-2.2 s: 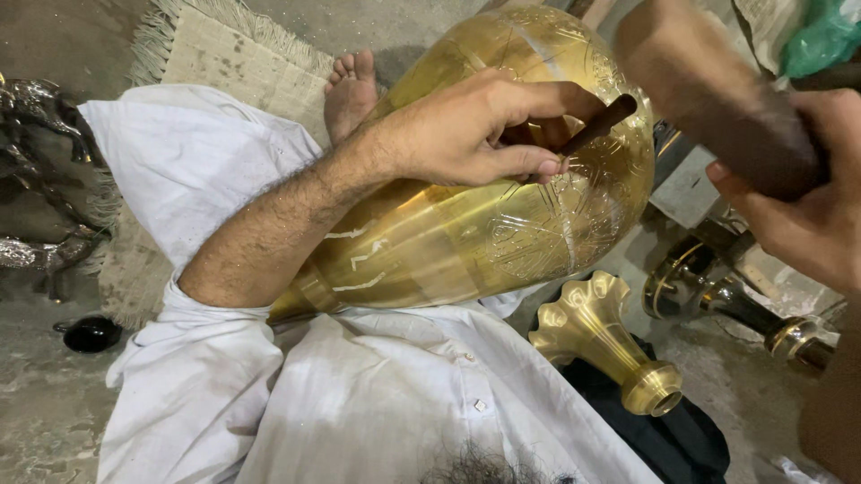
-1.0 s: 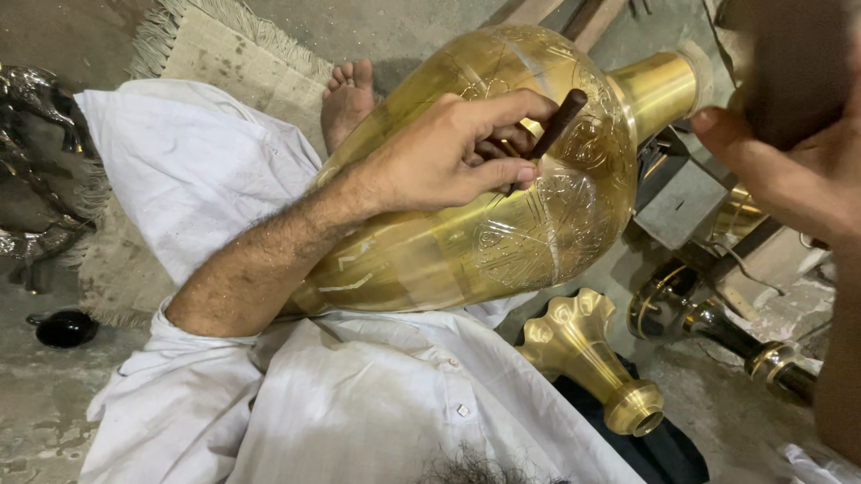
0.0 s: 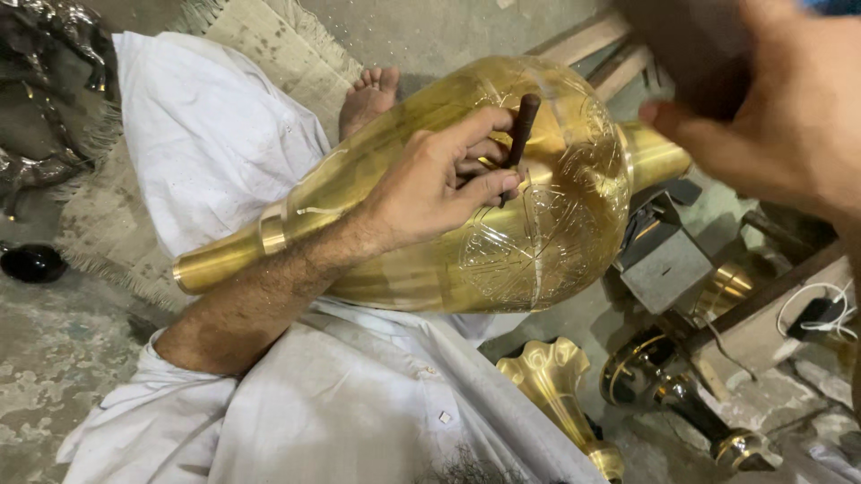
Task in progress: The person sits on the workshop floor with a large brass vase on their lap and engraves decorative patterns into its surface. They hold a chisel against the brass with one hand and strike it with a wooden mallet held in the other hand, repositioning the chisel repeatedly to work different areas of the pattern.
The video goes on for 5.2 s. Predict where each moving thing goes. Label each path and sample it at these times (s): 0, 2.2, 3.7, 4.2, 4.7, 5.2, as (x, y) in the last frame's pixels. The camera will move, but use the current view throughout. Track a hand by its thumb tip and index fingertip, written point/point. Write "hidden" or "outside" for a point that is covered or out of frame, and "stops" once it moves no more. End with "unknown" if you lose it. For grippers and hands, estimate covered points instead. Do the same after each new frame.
dark metal chisel: (519, 140) (464, 177) (458, 179) (488, 163) (512, 160) (535, 167)
flat wooden mallet: (689, 47) (445, 115) (453, 97) (532, 85) (643, 59) (621, 112)
left hand: (508, 179)/(516, 129) (471, 188)/(452, 172) (483, 200)/(457, 187) (495, 192)/(486, 159) (514, 195)/(509, 157) (519, 198)/(533, 156)
right hand: (657, 116)/(688, 43) (576, 64)/(570, 53) (599, 71)/(565, 51) (613, 127)/(613, 58) (663, 120)/(669, 58) (680, 161)/(680, 91)

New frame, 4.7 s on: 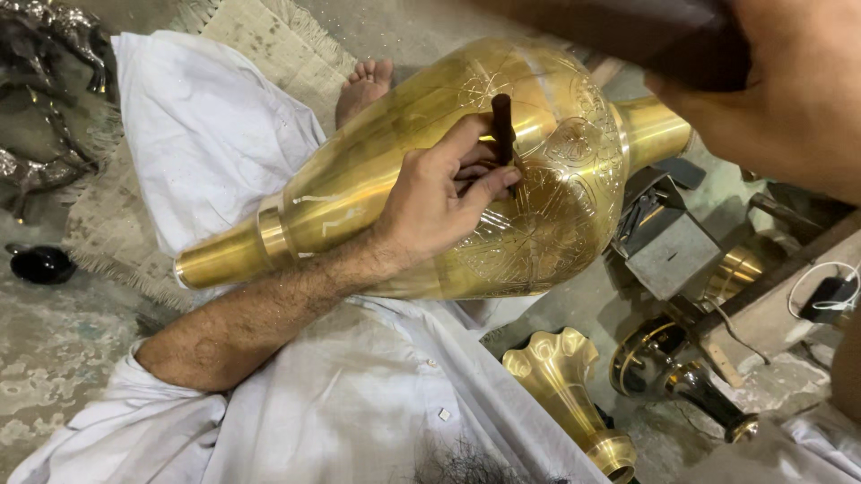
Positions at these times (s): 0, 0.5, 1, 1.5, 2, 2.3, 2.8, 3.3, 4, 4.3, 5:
dark metal chisel: (506, 141) (529, 148) (537, 154) (535, 161) (529, 165) (523, 172) (560, 137) (585, 146) (552, 139) (540, 140) (535, 145)
flat wooden mallet: (632, 30) (613, 87) (621, 76) (602, 105) (578, 91) (592, 80) (706, 135) (752, 122) (628, 92) (626, 55) (632, 100)
left hand: (509, 176)/(503, 139) (515, 180)/(527, 136) (523, 185)/(535, 146) (519, 191)/(525, 157) (523, 201)/(523, 158) (514, 206)/(510, 172) (547, 170)/(563, 120) (561, 181)/(594, 122) (545, 173)/(556, 132) (538, 174)/(539, 124) (535, 180)/(533, 138)
right hand: (655, 90)/(658, 26) (675, 133)/(671, 61) (677, 137)/(691, 65) (677, 146)/(680, 71) (656, 139)/(667, 65) (661, 155)/(660, 83) (662, 223)/(701, 204) (693, 189)/(725, 130) (699, 132)/(721, 102) (702, 111)/(705, 82) (741, 144)/(748, 95)

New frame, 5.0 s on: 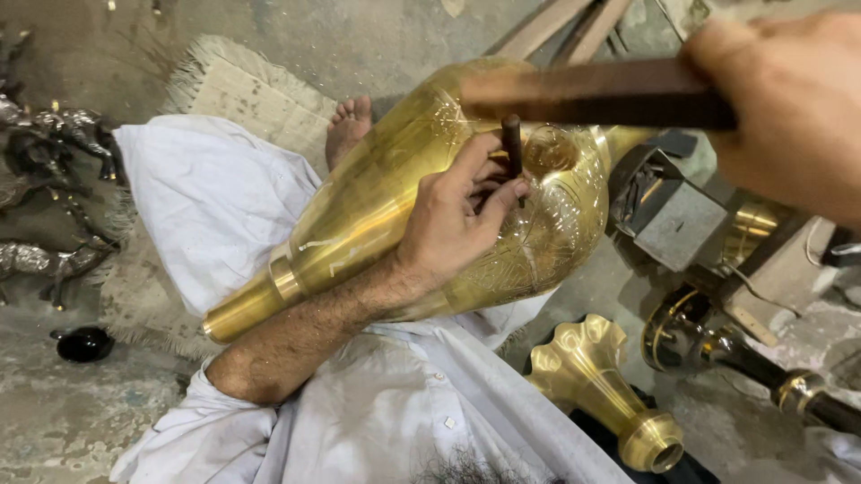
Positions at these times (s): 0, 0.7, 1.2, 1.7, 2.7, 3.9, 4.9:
large engraved brass vase: (444, 199) (444, 199) (444, 199) (444, 199) (465, 198) (484, 203) (452, 199)
dark metal chisel: (514, 155) (518, 148) (543, 146) (554, 152) (333, 139) (529, 148) (435, 179)
flat wooden mallet: (599, 94) (753, 57) (743, 58) (773, 73) (596, 257) (597, 302) (581, 191)
left hand: (520, 187)/(510, 148) (522, 179)/(514, 131) (533, 185)/(540, 136) (542, 183)/(560, 131) (351, 160)/(334, 123) (506, 183)/(537, 126) (454, 200)/(437, 179)
right hand: (712, 117)/(706, 71) (655, 100)/(686, 98) (679, 122)/(670, 65) (673, 145)/(704, 93) (558, 258)/(562, 262) (543, 305)/(561, 298) (626, 241)/(652, 199)

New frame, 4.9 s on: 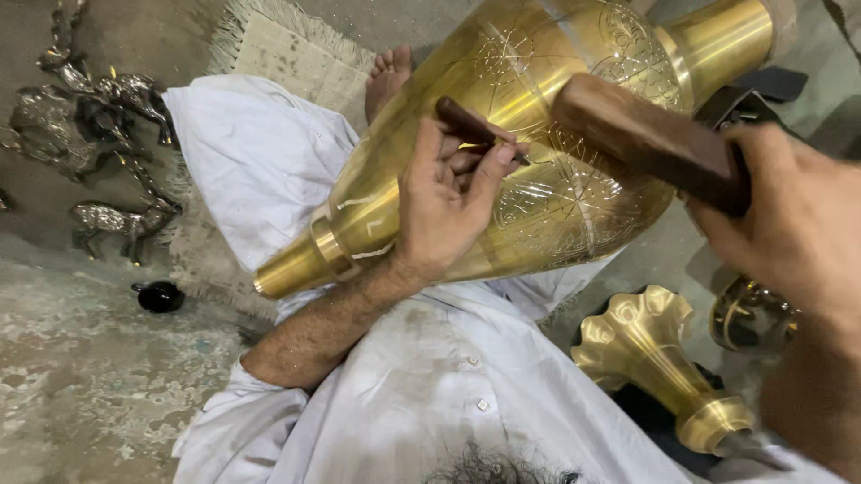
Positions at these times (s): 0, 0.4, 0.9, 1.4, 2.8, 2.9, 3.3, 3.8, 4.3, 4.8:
dark metal chisel: (480, 130) (479, 140) (489, 123) (510, 112) (563, 100) (561, 105) (531, 111) (531, 96) (539, 108) (561, 111)
flat wooden mallet: (652, 141) (631, 19) (472, 22) (541, 23) outside (613, 23) outside outside outside outside
left hand: (501, 154)/(482, 130) (500, 159)/(478, 136) (506, 155)/(491, 130) (520, 144)/(515, 107) (551, 146)/(560, 87) (550, 147)/(557, 88) (532, 152)/(526, 102) (533, 136)/(528, 83) (537, 153)/(535, 101) (554, 156)/(557, 104)
right hand: (705, 200)/(744, 147) (608, 67)/(622, 42) (600, 75)/(607, 21) (642, 46)/outside (703, 57)/outside (700, 59)/outside (632, 19)/outside (699, 1)/(714, 8) (715, 26)/(725, 15) (745, 28)/outside

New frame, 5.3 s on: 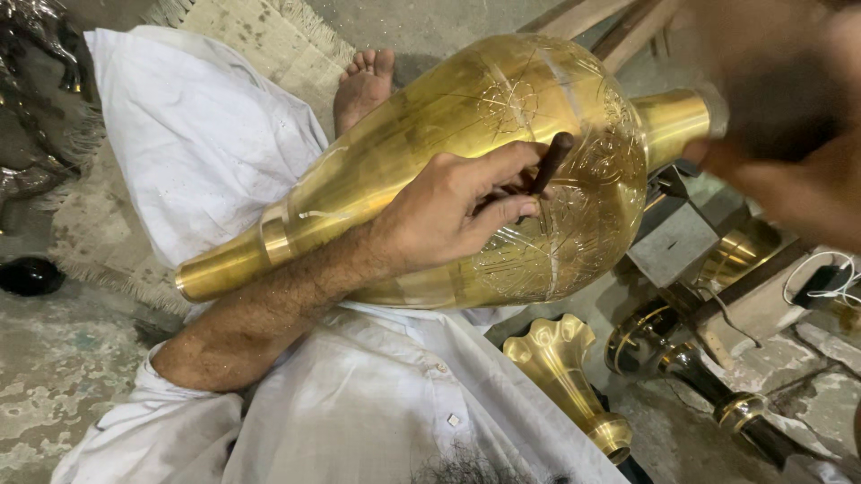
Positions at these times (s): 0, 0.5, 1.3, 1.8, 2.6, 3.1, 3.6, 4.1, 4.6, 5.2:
dark metal chisel: (548, 168) (530, 177) (467, 186) (455, 189) (463, 188) (473, 192) (479, 189) (485, 185) (471, 117) (581, 264)
flat wooden mallet: (767, 81) (623, 118) (404, 90) (408, 127) (416, 198) (485, 196) (467, 214) (496, 163) (722, 160) (592, 305)
left hand: (532, 209)/(549, 164) (521, 208)/(528, 169) (486, 210)/(475, 195) (482, 203)/(464, 187) (487, 201)/(469, 188) (489, 203)/(467, 190) (495, 202)/(480, 186) (500, 198)/(485, 183) (486, 156)/(483, 112) (531, 256)/(579, 262)
right hand: (712, 138)/(716, 113) (690, 140)/(691, 74) (633, 112)/(588, 77) unknown

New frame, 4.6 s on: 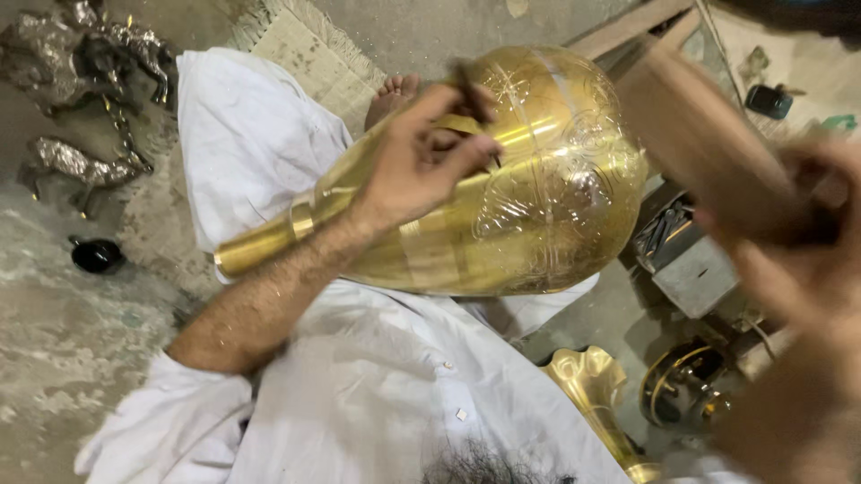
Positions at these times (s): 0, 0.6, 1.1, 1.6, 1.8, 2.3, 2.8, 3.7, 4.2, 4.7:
dark metal chisel: (478, 112) (582, 247) (572, 273) (579, 250) (582, 236) (580, 209) (571, 180) (514, 157) (480, 167) (478, 188)
flat wooden mallet: (720, 148) (611, 320) (683, 429) (692, 385) (699, 373) (728, 324) (713, 260) (650, 180) (613, 132) (522, 124)
left hand: (491, 146)/(489, 109) (533, 240)/(580, 246) (528, 254)/(570, 272) (534, 237)/(570, 244) (536, 232)/(586, 232) (539, 218)/(589, 204) (529, 205)/(570, 173) (503, 188)/(515, 155) (485, 196)/(484, 170) (479, 200)/(468, 185)
right hand: (701, 205)/(735, 172) (564, 338)/(593, 340) (620, 344)/(658, 352) (634, 348)/(671, 342) (634, 338)/(664, 341) (667, 300)/(703, 289) (686, 297)/(699, 269) (708, 196)/(719, 163) (705, 162)/(697, 124) (672, 118)/(622, 81)

